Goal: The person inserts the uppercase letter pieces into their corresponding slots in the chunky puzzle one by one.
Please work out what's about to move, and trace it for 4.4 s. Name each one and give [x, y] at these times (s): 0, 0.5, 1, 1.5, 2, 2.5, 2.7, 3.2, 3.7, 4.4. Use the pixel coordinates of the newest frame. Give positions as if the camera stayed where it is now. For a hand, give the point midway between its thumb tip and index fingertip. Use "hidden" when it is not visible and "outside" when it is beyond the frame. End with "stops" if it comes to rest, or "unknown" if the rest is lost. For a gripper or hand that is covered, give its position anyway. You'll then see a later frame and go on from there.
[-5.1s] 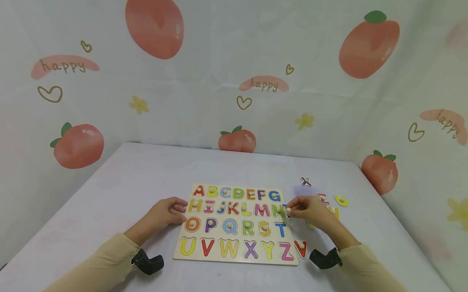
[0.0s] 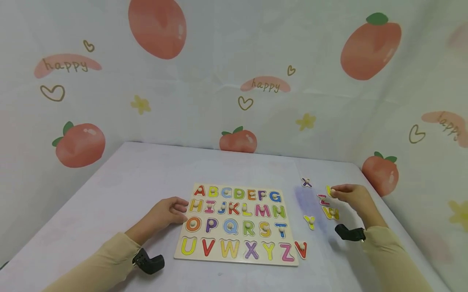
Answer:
yellow letter U piece: [331, 191] [287, 191] [233, 218] [199, 239] [188, 246] stops
right hand: [326, 192] [286, 193] [233, 221] [197, 242] [186, 249] [183, 250] [182, 250] [184, 246] [223, 217] [290, 210]

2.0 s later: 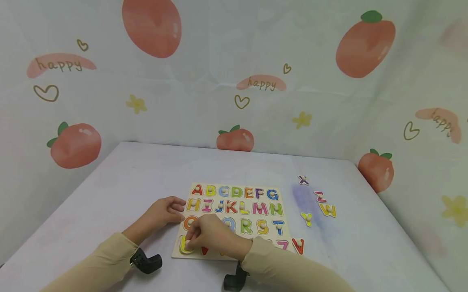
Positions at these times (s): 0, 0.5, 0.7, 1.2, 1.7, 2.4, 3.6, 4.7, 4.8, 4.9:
red letter V piece: [298, 246] [298, 246] [298, 246] [298, 246] [298, 246] [298, 246] [298, 246] [220, 232] [217, 232] [209, 237]
right hand: [184, 249] [180, 250] [180, 250] [181, 245] [220, 216] [288, 208] [297, 249] [218, 234] [215, 235] [208, 239]

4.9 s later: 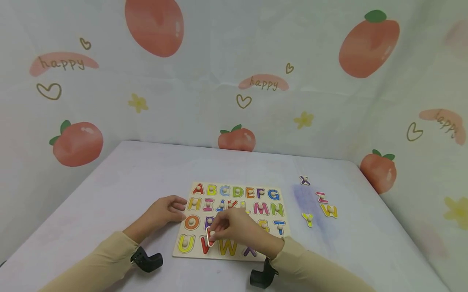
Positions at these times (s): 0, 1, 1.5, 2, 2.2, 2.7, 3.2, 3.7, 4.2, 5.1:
red letter V piece: [210, 236] [205, 244] stops
yellow-orange letter W piece: [330, 211] [330, 211] [330, 211] [330, 211] [330, 211] [330, 211] [330, 211] [328, 210] [327, 210] [283, 207]
right hand: [209, 238] [201, 245] [201, 246] [201, 246] [208, 234] [264, 194] [322, 197] unknown

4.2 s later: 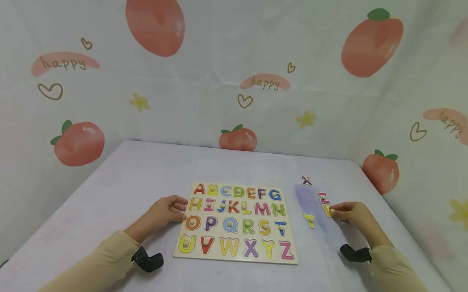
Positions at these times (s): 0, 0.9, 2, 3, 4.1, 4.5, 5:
yellow-orange letter W piece: [329, 211] [284, 208] [227, 244] stops
right hand: [329, 213] [285, 210] [225, 248] [225, 252] [270, 193] [298, 173] [306, 174]

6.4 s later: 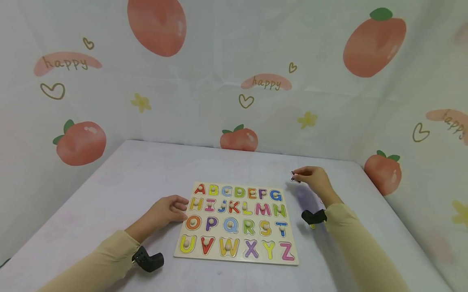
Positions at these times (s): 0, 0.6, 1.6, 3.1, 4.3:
purple letter X piece: [295, 176] [278, 195] [253, 247] stops
right hand: [293, 176] [276, 195] [250, 249] [246, 252] [306, 212]

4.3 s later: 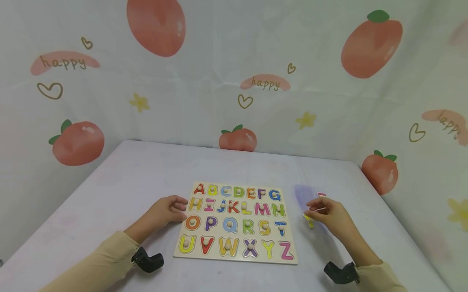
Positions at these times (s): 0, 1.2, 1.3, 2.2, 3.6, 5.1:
yellow letter Y piece: [309, 221] [306, 217] [303, 216] [268, 247] stops
right hand: [305, 212] [306, 222] [303, 221] [268, 250] [278, 230] [320, 200]

